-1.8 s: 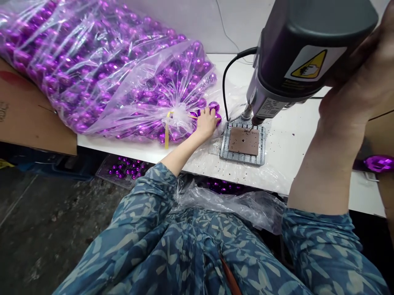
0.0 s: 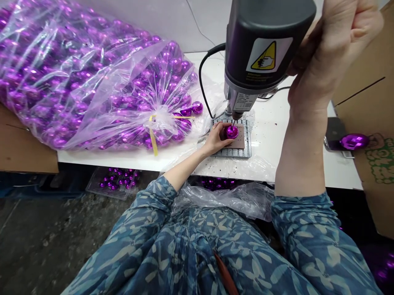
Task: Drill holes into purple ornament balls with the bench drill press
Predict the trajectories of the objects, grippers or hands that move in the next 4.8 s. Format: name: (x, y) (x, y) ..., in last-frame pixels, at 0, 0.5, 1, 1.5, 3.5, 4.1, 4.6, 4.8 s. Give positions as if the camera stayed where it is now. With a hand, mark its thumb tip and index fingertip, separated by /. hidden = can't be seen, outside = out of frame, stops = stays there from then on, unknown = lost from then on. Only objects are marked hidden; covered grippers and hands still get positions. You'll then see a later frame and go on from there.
purple ornament ball: (197, 107) (197, 107) (197, 107) (197, 107) (206, 125) (226, 126) (232, 131) (231, 132)
drill press feed lever: (297, 64) (286, 90) (279, 99) (278, 100) (295, 69) stops
left hand: (235, 140)/(231, 125) (236, 141)/(231, 126) (236, 141)/(230, 127) (236, 141)/(230, 126) (206, 121)/(201, 120) (229, 131)/(223, 121) (233, 141)/(231, 126) (235, 140)/(232, 126)
right hand: outside/(334, 27) (346, 33)/(311, 91) (306, 95)/(297, 114) (295, 107)/(288, 122) outside/(328, 45) outside/(328, 39) outside/(324, 41) outside/(330, 38)

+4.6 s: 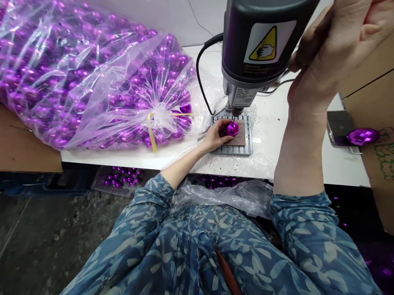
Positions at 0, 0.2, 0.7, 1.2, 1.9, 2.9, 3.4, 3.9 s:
purple ornament ball: (185, 107) (185, 107) (185, 107) (185, 107) (185, 107) (185, 107) (188, 101) (200, 122)
drill press feed lever: (298, 61) (297, 61) (289, 79) (283, 91) (278, 95) (297, 62) (297, 59) (296, 63)
left hand: (234, 138)/(232, 122) (236, 137)/(232, 122) (237, 135)/(230, 123) (236, 135)/(230, 123) (236, 135)/(230, 123) (216, 170)/(215, 171) (192, 109)/(194, 100) (198, 113)/(205, 115)
right hand: outside/(333, 25) outside/(340, 21) (361, 12)/(323, 65) (320, 77)/(307, 106) (293, 106)/(290, 120) outside/(337, 18) outside/(331, 26) outside/(336, 23)

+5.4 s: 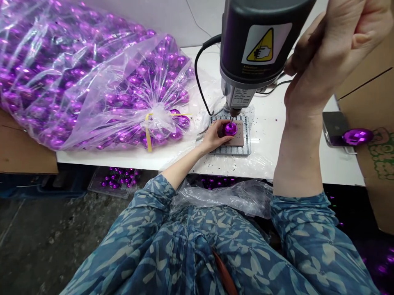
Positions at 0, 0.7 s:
drill press feed lever: (292, 66) (278, 92)
right hand: outside/(325, 37) (311, 81)/(307, 109)

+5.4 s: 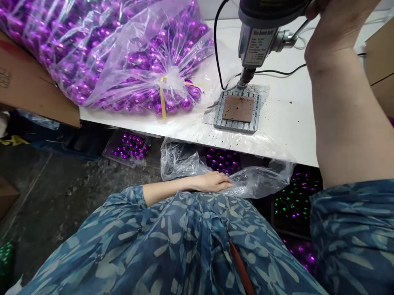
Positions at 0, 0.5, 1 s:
left hand: (231, 186)/(233, 185) (222, 199)/(230, 198) (197, 101)/(209, 98)

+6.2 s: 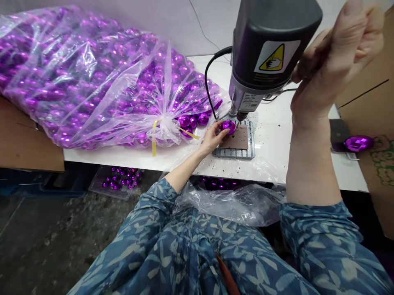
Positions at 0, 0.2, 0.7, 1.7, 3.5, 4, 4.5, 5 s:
purple ornament ball: (228, 127) (230, 128) (235, 133) (235, 133) hidden hidden hidden hidden
purple ornament ball: (203, 120) (203, 120) (203, 120) (203, 120) hidden (201, 112) (218, 128) (229, 129)
drill press feed lever: (298, 74) (298, 74) (299, 74) (284, 98) hidden hidden hidden (298, 76)
left hand: (229, 129)/(226, 121) (232, 133)/(229, 123) (237, 140)/(236, 126) (240, 141)/(235, 127) (213, 137)/(218, 133) (202, 113)/(204, 105) (217, 122)/(219, 123) (234, 131)/(231, 121)
right hand: (368, 5)/(340, 43) (371, 8)/(339, 44) (364, 5)/(339, 44) (316, 90)/(310, 112) unknown

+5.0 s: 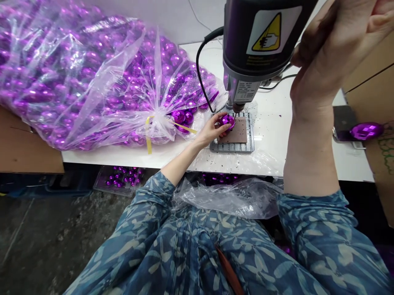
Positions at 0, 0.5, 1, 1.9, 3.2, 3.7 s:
purple ornament ball: (227, 122) (231, 125) (233, 126) (234, 126) hidden hidden
drill press feed lever: (299, 56) (299, 55) (292, 70) (282, 87) hidden hidden
left hand: (231, 124)/(228, 114) (235, 133)/(233, 118) (236, 134)/(234, 119) (235, 134)/(233, 119) (209, 145)/(211, 145) (196, 117)/(193, 108)
right hand: outside/(326, 4) outside outside/(314, 45) (307, 93)/(296, 112) unknown

